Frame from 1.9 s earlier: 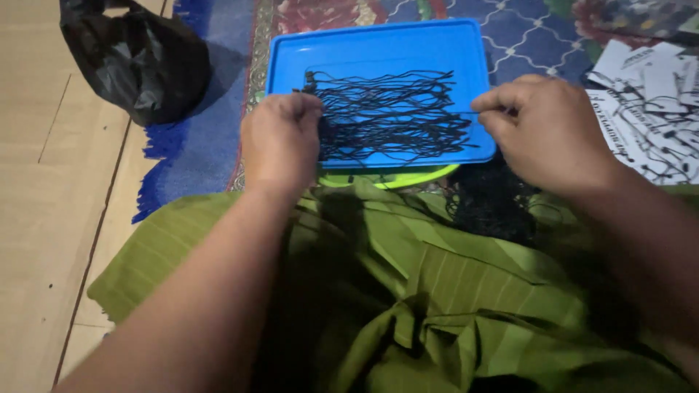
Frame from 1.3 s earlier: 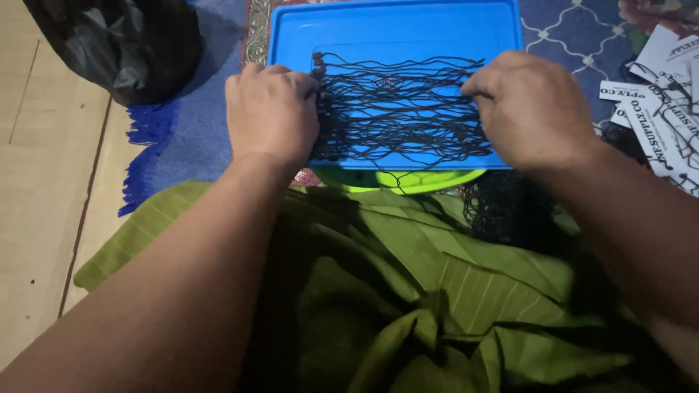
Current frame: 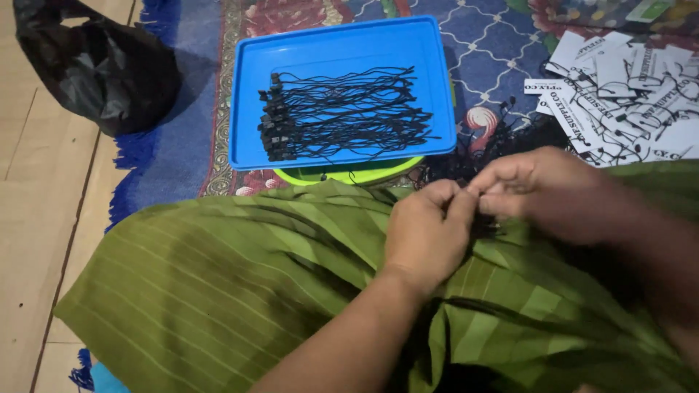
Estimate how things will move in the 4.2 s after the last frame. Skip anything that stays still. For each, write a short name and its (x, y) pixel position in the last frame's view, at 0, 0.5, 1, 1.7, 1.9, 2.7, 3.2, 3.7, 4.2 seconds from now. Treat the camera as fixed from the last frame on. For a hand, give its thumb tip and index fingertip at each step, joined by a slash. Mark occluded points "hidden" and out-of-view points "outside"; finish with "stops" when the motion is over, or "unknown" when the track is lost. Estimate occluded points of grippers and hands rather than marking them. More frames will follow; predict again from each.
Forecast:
tangled bundle of black tag strings: (472, 175) (468, 173) (486, 180) (449, 176) (449, 176) (449, 176) (449, 176) (482, 170) (482, 169)
black tag string: hidden hidden hidden (418, 134) (393, 127) (349, 94) hidden hidden hidden
left hand: (466, 196)/(464, 221) (469, 207)/(459, 220) (474, 182)/(475, 176) (332, 137)/(333, 131) (309, 131)/(309, 129) (277, 103)/(271, 104) (454, 190)/(457, 195) (474, 206)/(475, 189) (487, 209)/(480, 209)
right hand: (493, 207)/(473, 208) (490, 201)/(478, 212) (490, 176)/(464, 192) (517, 141)/(508, 131) (483, 132)/(478, 118) (433, 92)/(423, 87) (495, 217)/(497, 196) (516, 190)/(504, 192) (511, 207)/(499, 212)

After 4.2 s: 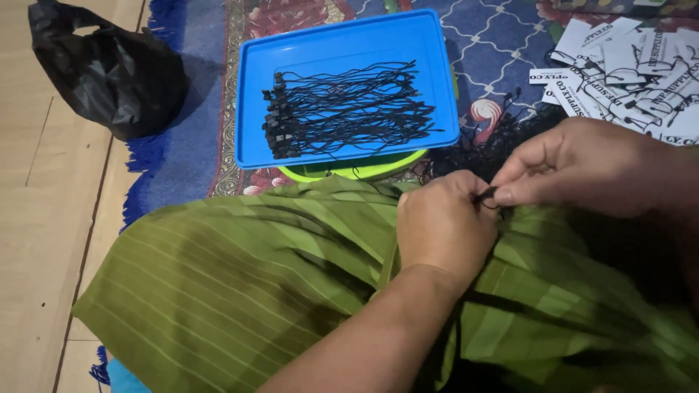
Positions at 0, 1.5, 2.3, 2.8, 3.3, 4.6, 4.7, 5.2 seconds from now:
tangled bundle of black tag strings: (478, 162) (483, 167) (483, 170) (482, 177) (474, 176) stops
black tag string: hidden hidden hidden hidden (459, 147) (350, 83) (348, 86) hidden
left hand: (486, 203)/(479, 203) (471, 190)/(474, 188) (452, 173)/(456, 158) (431, 174)/(437, 157) (388, 156)/(389, 146) (275, 97)/(278, 96) (274, 102)/(278, 96) (412, 172)/(419, 173)
right hand: (512, 199)/(500, 205) (516, 192)/(485, 152) (516, 183)/(500, 192) (536, 192)/(497, 160) (537, 153)/(536, 163) (434, 76)/(427, 74) (436, 79)/(426, 77) (495, 203)/(496, 186)

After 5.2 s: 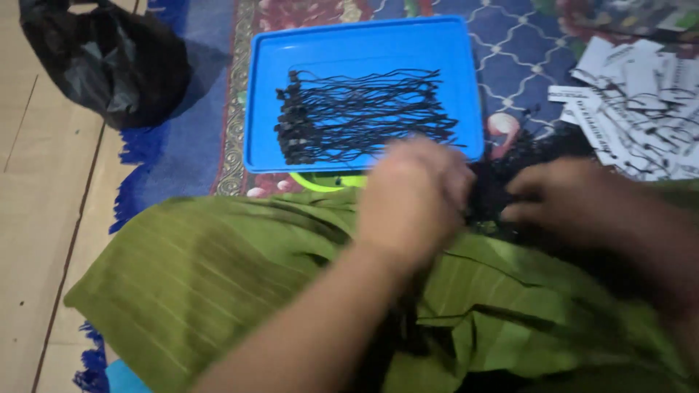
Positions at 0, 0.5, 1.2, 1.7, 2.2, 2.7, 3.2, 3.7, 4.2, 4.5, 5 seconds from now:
tangled bundle of black tag strings: (494, 188) (505, 184) (521, 172) (496, 196) (496, 196) (496, 196) (496, 196) (500, 176) (498, 178) stops
black tag string: hidden hidden hidden (472, 168) (395, 107) (374, 89) hidden hidden hidden hidden hidden
left hand: (447, 189)/(456, 191) (530, 225)/(527, 219) (527, 206)/(527, 212) (395, 167)/(393, 162) (305, 105)/(308, 105) (293, 87)/(290, 93) (309, 85)/(305, 90) (514, 231)/(514, 216) (541, 236)/(507, 218) (535, 237)/(514, 216) (525, 231)/(517, 227)
right hand: (517, 220)/(516, 203) (543, 211)/(531, 209) (543, 230)/(523, 234) (566, 184)/(550, 191) (491, 114)/(483, 103) (455, 89)/(447, 87) (505, 106)/(506, 101) (529, 219)/(518, 219) (527, 216)/(514, 212) (529, 209)/(520, 207) (533, 215)/(521, 221)

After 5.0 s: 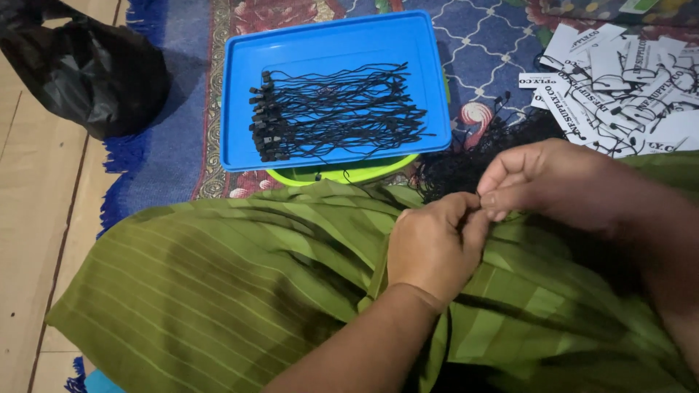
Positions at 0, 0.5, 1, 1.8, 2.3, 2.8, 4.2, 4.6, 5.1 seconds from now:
tangled bundle of black tag strings: (463, 172) (462, 172) (474, 173) (466, 170) (479, 175) (472, 171) (468, 175) (466, 189) (466, 189)
black tag string: hidden hidden hidden hidden hidden hidden hidden (479, 172) (376, 105)
left hand: (483, 216)/(477, 213) (484, 221)/(476, 219) (484, 236)/(484, 195) (468, 206)/(466, 207) (497, 225)/(474, 173) (509, 214)/(493, 212) (476, 217)/(477, 211) (422, 193)/(427, 190) (292, 115)/(289, 109)
right hand: (496, 202)/(486, 209) (500, 210)/(485, 215) (520, 208)/(505, 220) (500, 201)/(495, 210) (520, 179)/(523, 201) (521, 202)/(501, 207) (520, 171)/(516, 187) (541, 164)/(540, 168) (468, 106)/(460, 101)

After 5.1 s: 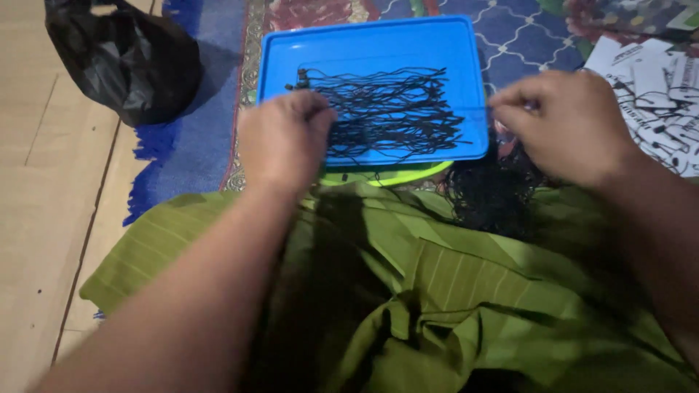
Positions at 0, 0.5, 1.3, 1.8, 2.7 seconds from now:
tangled bundle of black tag strings: (494, 196) (494, 196) (511, 176) (502, 179) (514, 181)
black tag string: (411, 108) (377, 77) hidden hidden hidden
left hand: (325, 114)/(322, 108) (303, 89)/(304, 79) (507, 233)/(512, 205) (526, 229)/(523, 234) (517, 227)/(514, 226)
right hand: (506, 113)/(497, 108) (461, 77)/(453, 70) (509, 234)/(502, 226) (545, 214)/(531, 226) outside

